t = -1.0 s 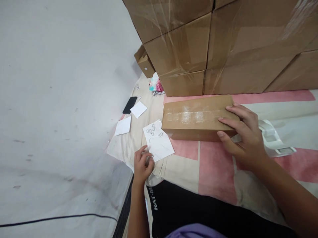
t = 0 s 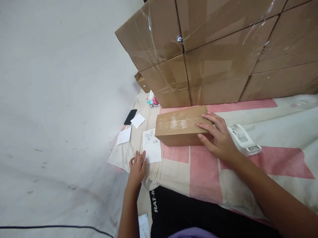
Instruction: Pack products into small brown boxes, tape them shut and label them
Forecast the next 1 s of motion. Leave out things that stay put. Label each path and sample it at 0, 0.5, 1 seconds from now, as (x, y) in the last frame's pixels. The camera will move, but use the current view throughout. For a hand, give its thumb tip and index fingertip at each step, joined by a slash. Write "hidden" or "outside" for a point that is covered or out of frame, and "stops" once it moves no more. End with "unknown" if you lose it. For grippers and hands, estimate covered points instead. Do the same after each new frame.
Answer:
thin pen: (142, 153) (140, 149) (203, 138)
left hand: (144, 160)/(145, 153) (142, 150)/(142, 150) (196, 139)/(201, 138)
right hand: (199, 135)/(197, 126) (197, 139)/(195, 129) (207, 140)/(205, 138)

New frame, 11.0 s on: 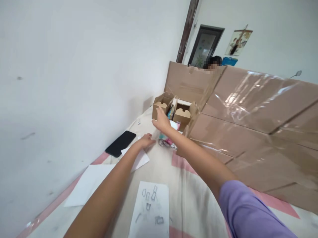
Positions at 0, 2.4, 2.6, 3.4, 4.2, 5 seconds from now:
small brown box with tabbed flaps: (163, 106) hidden outside outside hidden hidden
blue and yellow snack packet: (172, 109) hidden outside hidden outside hidden

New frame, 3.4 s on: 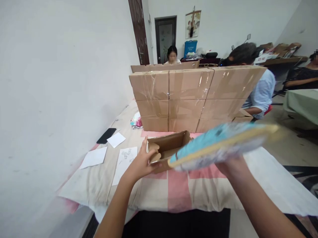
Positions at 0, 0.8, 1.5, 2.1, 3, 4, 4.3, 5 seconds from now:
small brown box with tabbed flaps: (168, 149) (168, 156) (173, 150) (175, 149) (168, 144) stops
blue and yellow snack packet: (221, 145) (170, 159) hidden hidden hidden hidden hidden hidden
left hand: (159, 164)/(160, 152) (157, 169)/(146, 161) (154, 157)/(152, 143) (171, 166)/(170, 151) (209, 166)/(211, 152) (207, 162)/(202, 146) (205, 162)/(202, 146) (207, 167)/(210, 166)
right hand: (211, 148)/(202, 140) (195, 140)/(192, 140) (192, 154)/(191, 145) (198, 153)/(192, 151) (199, 151)/(199, 152) (204, 158)/(211, 170) (205, 159)/(210, 169) (209, 171)/(209, 166)

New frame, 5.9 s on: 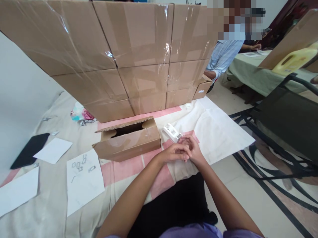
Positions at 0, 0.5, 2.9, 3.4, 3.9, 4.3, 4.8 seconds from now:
small brown box with tabbed flaps: (128, 140) (128, 140) (128, 140) (128, 140) (128, 140) (128, 140) (122, 137)
strip of clear tape: hidden hidden hidden hidden (81, 196) (86, 206) (72, 206)
left hand: (190, 159)/(190, 158) (191, 149)/(188, 154) (180, 143)/(178, 148) (181, 142)/(178, 147) unknown
right hand: (181, 156)/(181, 139) (186, 151)/(181, 139) outside/(109, 225) unknown

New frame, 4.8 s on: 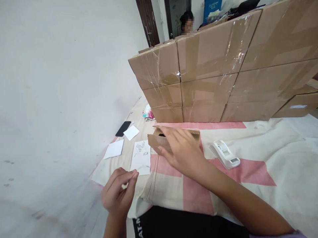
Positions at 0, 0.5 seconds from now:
strip of clear tape: (139, 172) (148, 150)
left hand: (136, 172)/(137, 174) (143, 146)/(143, 152)
right hand: (160, 148)/(160, 128) (169, 138)/(170, 128)

